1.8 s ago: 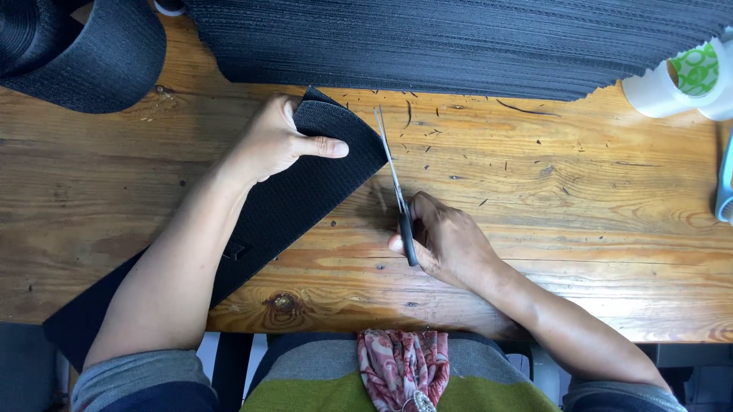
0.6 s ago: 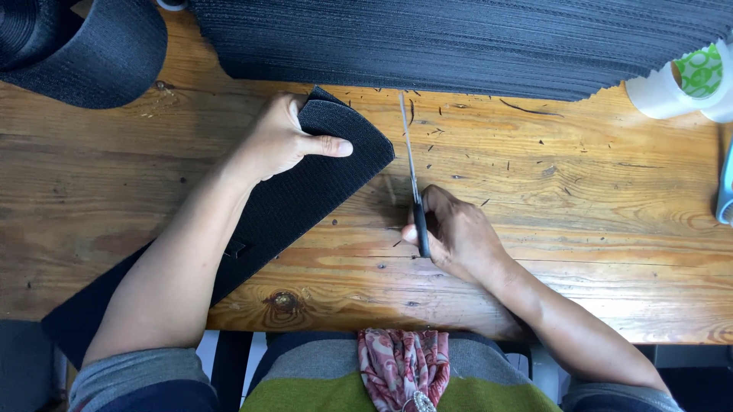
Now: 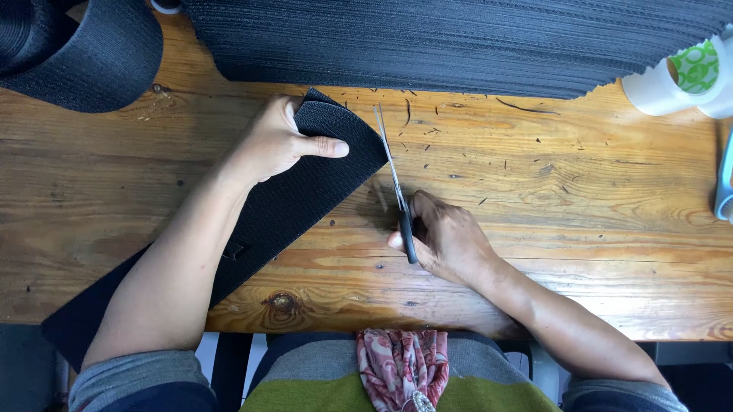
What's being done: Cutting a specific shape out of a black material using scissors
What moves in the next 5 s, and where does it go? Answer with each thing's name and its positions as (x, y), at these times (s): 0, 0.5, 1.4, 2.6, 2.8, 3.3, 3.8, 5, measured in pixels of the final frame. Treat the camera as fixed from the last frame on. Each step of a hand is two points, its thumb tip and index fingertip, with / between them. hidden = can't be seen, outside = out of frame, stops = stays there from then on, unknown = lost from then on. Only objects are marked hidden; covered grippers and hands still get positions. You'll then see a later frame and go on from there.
black-handled scissors: (397, 189) (397, 188) (397, 188) (402, 189) (404, 188) (406, 186) (408, 180) (418, 187)
left hand: (346, 157)/(342, 133) (346, 154)/(343, 131) (349, 154)/(345, 130) (354, 160)/(349, 138) (355, 164)/(353, 139) (356, 164)/(354, 137) (360, 168)/(358, 141) (363, 164)/(359, 139)
right hand: (392, 238)/(411, 226) (391, 239)/(413, 227) (390, 238)/(416, 226) (397, 239)/(426, 218) (398, 239)/(428, 215) (405, 236)/(433, 211) (411, 223)/(436, 207) (416, 230)/(430, 230)

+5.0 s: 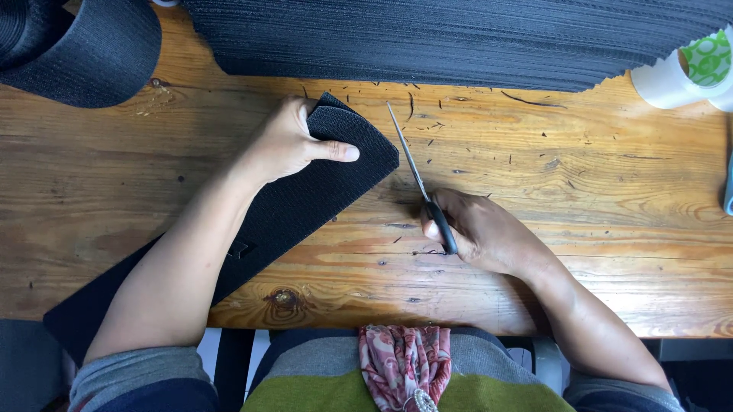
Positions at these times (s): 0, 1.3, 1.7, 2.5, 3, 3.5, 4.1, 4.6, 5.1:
right hand: (419, 226)/(432, 227) (407, 235)/(433, 218) (411, 228)/(433, 216) (407, 237)/(432, 222) (408, 235)/(428, 227) (405, 233)/(426, 224) (404, 236)/(428, 223) (408, 235)/(432, 223) (410, 234)/(437, 217)

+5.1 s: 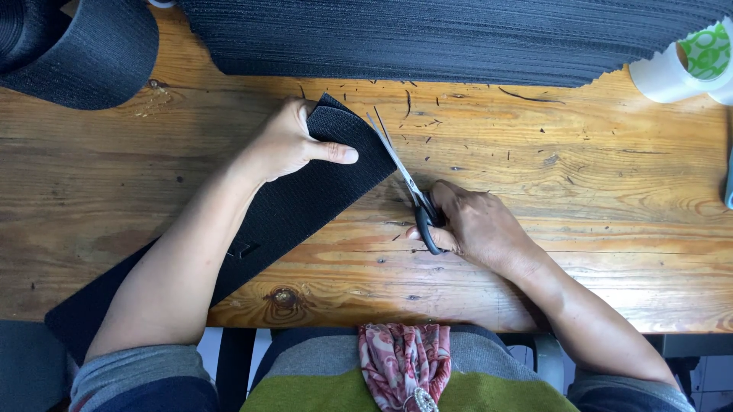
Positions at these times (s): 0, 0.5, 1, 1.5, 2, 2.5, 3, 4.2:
black-handled scissors: (411, 184) (431, 163) (418, 183) (433, 139) (436, 126) (409, 130) (411, 133) (380, 115)
left hand: (364, 166)/(354, 138) (362, 165)/(357, 136) (359, 164)/(352, 136) (359, 165)/(357, 145) (361, 161)/(359, 129) (366, 162)/(363, 123) (370, 164)/(360, 114) (370, 170)/(373, 127)
right hand: (409, 231)/(435, 214) (428, 209)/(448, 208) (418, 228)/(440, 215) (422, 188)/(432, 193) (412, 169)/(421, 171) (394, 170)/(407, 164) (391, 168)/(406, 165) (384, 148)/(397, 145)

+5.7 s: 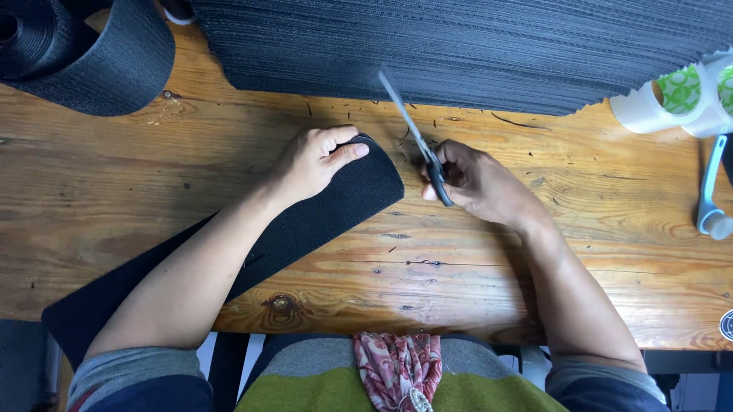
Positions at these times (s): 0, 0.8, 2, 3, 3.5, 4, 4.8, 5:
black-handled scissors: (421, 144) (413, 153) (387, 141) (382, 147) (425, 146) (397, 147) (426, 140) (440, 162)
long black fabric strip: (254, 252) (253, 251) (253, 255) (242, 263) (221, 238) (221, 239) (209, 235) (207, 235)
left hand: (361, 145)/(363, 153) (363, 141)/(350, 163) (372, 151)/(375, 154) (382, 149)/(372, 164) (391, 169)/(379, 167) (402, 175)/(387, 179) (374, 159)/(375, 152) (371, 155)/(374, 152)
right hand: (415, 192)/(430, 179) (423, 195)/(431, 187) (388, 178)/(395, 172) (395, 183)/(400, 170) (424, 188)/(429, 178) (402, 177)/(414, 165) (417, 182)/(425, 181) (435, 205)/(445, 198)

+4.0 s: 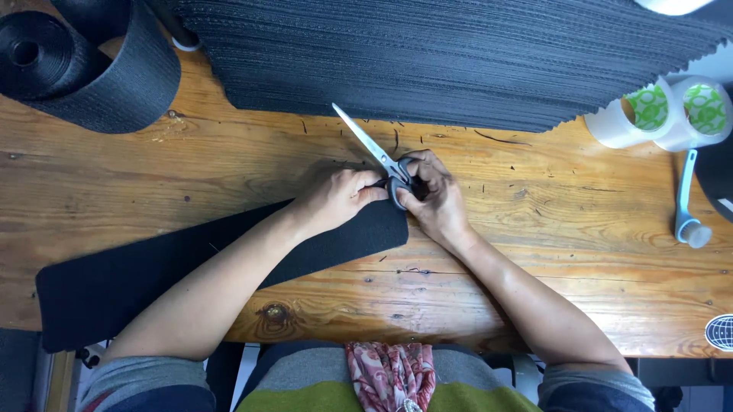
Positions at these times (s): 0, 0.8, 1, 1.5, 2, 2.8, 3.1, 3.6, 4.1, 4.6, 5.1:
black-handled scissors: (386, 161) (413, 154) (426, 174) (414, 183) (404, 185) (402, 186) (401, 188) stops
left hand: (390, 186)/(377, 191) (364, 172)/(365, 166) (361, 168)/(364, 165) (359, 168)/(365, 166) (357, 172)/(363, 169) (360, 173)/(366, 175) (360, 172)/(364, 173) (357, 171)/(364, 171) (357, 173)/(364, 172) (356, 173)/(364, 173) (363, 178)/(369, 175)
right hand: (391, 190)/(402, 178) (405, 193)/(412, 193) (421, 215)/(432, 209) (422, 222)/(428, 205) (413, 228)/(421, 201) (408, 230)/(420, 202) (405, 231)/(418, 203) (403, 237)/(417, 209) (401, 237)/(415, 211) (402, 234)/(419, 210) (405, 237)/(423, 211)

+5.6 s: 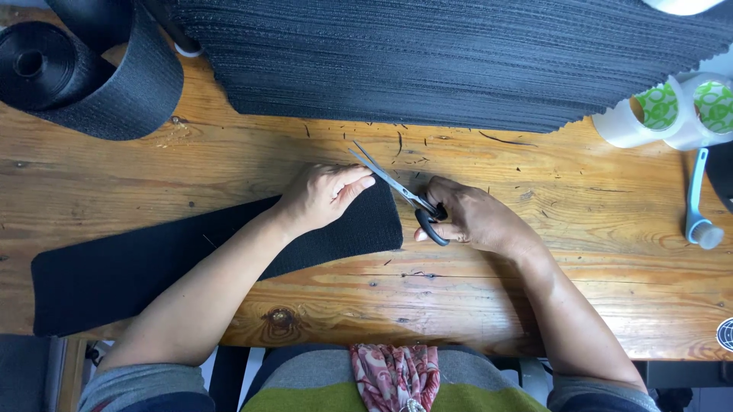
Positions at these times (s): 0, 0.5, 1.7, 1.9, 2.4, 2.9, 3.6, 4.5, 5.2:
black-handled scissors: (407, 193) (408, 194) (409, 174) (401, 176) (401, 173) (399, 173) (416, 198) (408, 198) (406, 198)
left hand: (366, 182)/(373, 176) (367, 183)/(373, 176) (366, 177)/(372, 172) (367, 180)/(374, 174) (373, 185)/(370, 182) (377, 187)/(369, 181) (374, 185)/(363, 185) (375, 189)/(369, 189) (379, 188)/(365, 193)
right hand: (415, 236)/(433, 215) (420, 235)/(435, 219) (399, 217)/(410, 208) (388, 211)/(398, 204) (389, 204)/(403, 203) (391, 204)/(402, 199) (415, 239)/(427, 223) (419, 240)/(426, 208) (415, 241)/(423, 203)

